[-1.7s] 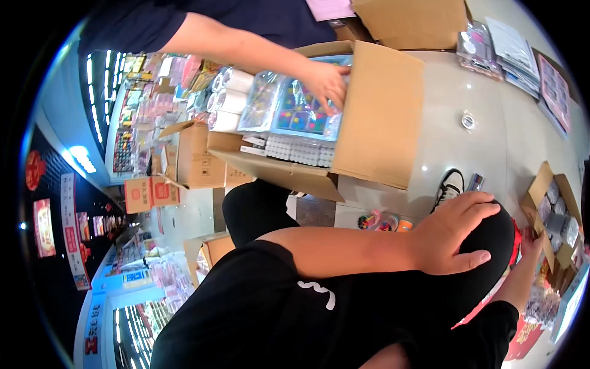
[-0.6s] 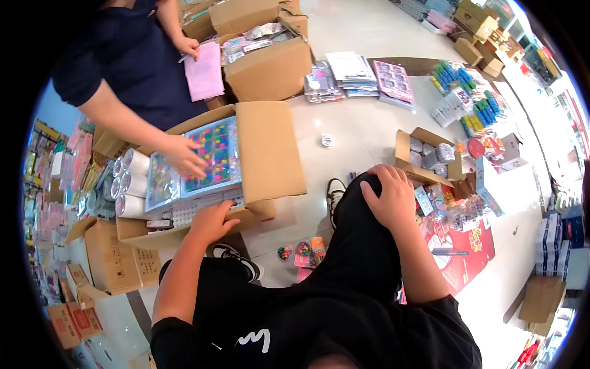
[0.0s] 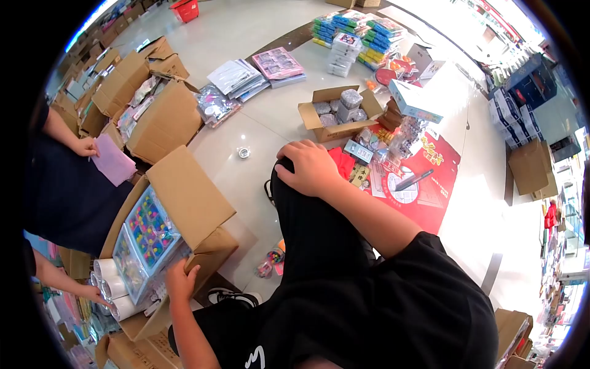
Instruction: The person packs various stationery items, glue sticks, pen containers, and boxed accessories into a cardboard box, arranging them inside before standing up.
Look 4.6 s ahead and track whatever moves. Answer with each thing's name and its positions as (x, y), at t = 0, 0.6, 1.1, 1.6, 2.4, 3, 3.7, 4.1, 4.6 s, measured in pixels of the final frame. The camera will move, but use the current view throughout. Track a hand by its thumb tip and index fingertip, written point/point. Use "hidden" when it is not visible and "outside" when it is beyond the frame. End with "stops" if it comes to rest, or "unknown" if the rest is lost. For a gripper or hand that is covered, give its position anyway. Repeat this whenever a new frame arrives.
teal tube of markers: (265, 269) (265, 269) (265, 269) (265, 269) (248, 269) (229, 267) (115, 224) (136, 240) (132, 251)
pink tube of markers: (275, 257) (275, 257) (275, 257) hidden hidden hidden (98, 287) (97, 266) (102, 262)
left hand: (197, 268)/(188, 263) (198, 268)/(187, 259) (199, 270)/(187, 263) (267, 283)/(271, 268) (277, 261)/(279, 251) (207, 304)/(193, 284) (90, 274)/(75, 278) (88, 254)/(78, 257) (92, 252)/(85, 254)
right hand: (281, 168)/(284, 159) (283, 166)/(288, 155) (281, 161)/(283, 151) (279, 165)/(283, 155) (316, 191)/(315, 185) (222, 297)/(199, 279) (109, 260)/(109, 245) (137, 263)/(123, 239) (138, 265)/(116, 249)

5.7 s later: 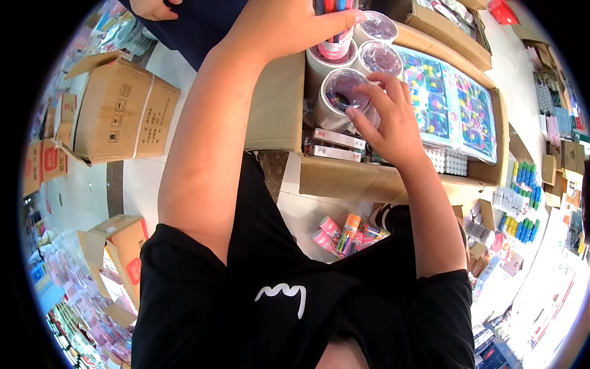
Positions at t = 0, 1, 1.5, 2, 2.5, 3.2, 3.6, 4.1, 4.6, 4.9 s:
orange tube of markers: (348, 233) (348, 233) (348, 233) (374, 211) (459, 284) outside outside hidden hidden hidden
wide pink tube of markers: (332, 230) (332, 230) (332, 230) (335, 238) (340, 251) outside outside outside outside hidden
left hand: (359, 9)/outside (319, 79)/(337, 60) (308, 252)/(314, 250) (333, 231)/(332, 228) (323, 254)/(340, 241) outside outside outside (354, 5)/outside (339, 34)/(342, 9)
right hand: (354, 111)/(362, 92) (337, 220)/(339, 215) (330, 234)/(347, 233) (352, 231)/(356, 235) (422, 260)/(431, 221) outside outside (364, 32)/(387, 16) (460, 128)/(468, 121) (453, 138)/(466, 128)

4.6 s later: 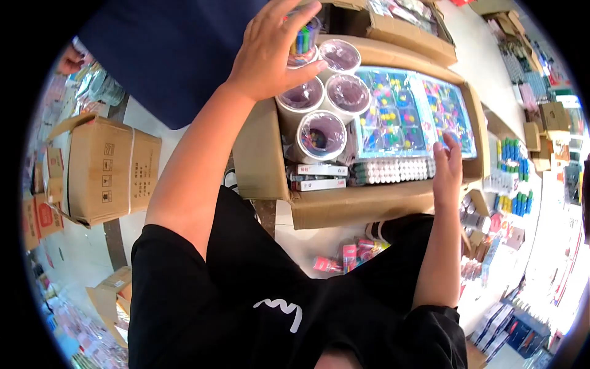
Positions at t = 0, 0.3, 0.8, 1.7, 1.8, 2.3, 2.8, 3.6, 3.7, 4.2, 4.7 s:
slim pink tube of markers: (349, 257) (349, 257) (349, 257) (370, 261) (382, 270) (396, 125) (336, 95) hidden hidden hidden hidden
pink tube of markers: (327, 265) (327, 265) (327, 265) (331, 267) (331, 265) hidden hidden (383, 187) (398, 140) (345, 85) (346, 92)
left hand: (319, 50)/(308, 7) (308, 77)/(307, 48) (350, 239)/(360, 223) (325, 261)/(325, 257) (321, 256)/(322, 251) (302, 255)/(305, 245) (317, 280)/(319, 264) (331, 220)/(338, 166) (332, 196)/(331, 138) (321, 211)/(324, 167) (317, 215)/(323, 175)
right hand: (435, 144)/(442, 133) (430, 156)/(441, 141) (360, 254)/(365, 247) (357, 258)/(354, 251) (374, 268)/(360, 252) (386, 155)/(384, 102) (351, 108)/(327, 73) (427, 218)/(432, 173) (422, 161)/(442, 130) (332, 100)/(351, 60) (333, 107)/(355, 69)

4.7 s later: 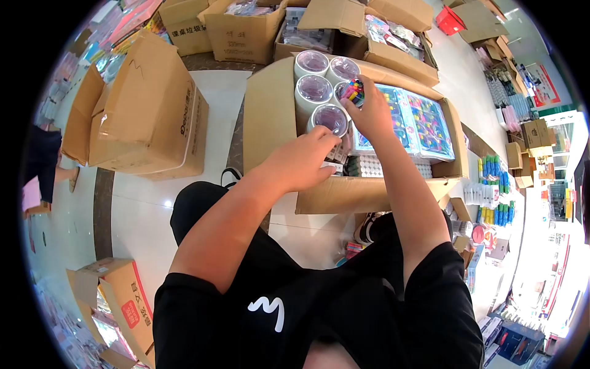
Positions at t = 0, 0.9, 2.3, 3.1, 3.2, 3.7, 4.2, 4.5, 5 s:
large open cardboard box of stationery: (364, 137) (364, 137) (364, 137) (364, 137) (364, 137) (387, 139) (396, 141) (389, 137) (392, 135)
pink tube of markers: (353, 93) (375, 159) hidden hidden hidden hidden hidden hidden hidden
left hand: (329, 171)/(335, 142) (326, 172)/(330, 135) (346, 142)/(340, 137) (349, 159)/(352, 133) (352, 175)/(359, 151) (338, 178)/(339, 165) (322, 172)/(323, 156) (314, 169)/(317, 159) (301, 176)/(302, 165)
right hand: (344, 102)/(362, 77) (385, 160)/(400, 147) (333, 241)/(334, 233) (429, 367)/outside (429, 365)/(431, 367) (412, 215)/(418, 197) (421, 233)/(424, 215) (422, 197)/(434, 182) (425, 195)/(433, 183)

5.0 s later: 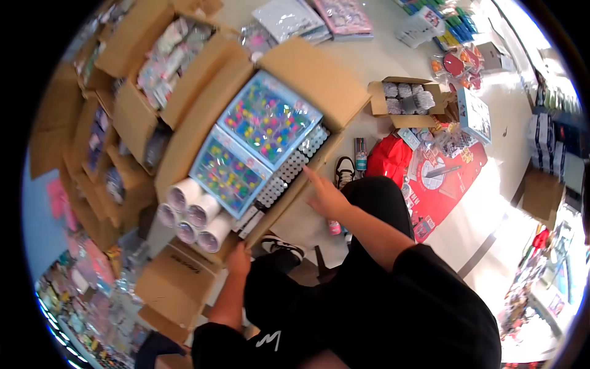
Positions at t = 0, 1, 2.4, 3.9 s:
large open cardboard box of stationery: (254, 152) (292, 79) stops
right hand: (306, 203)/(308, 173) (523, 217)/(519, 213) (534, 47)/(532, 50) unknown

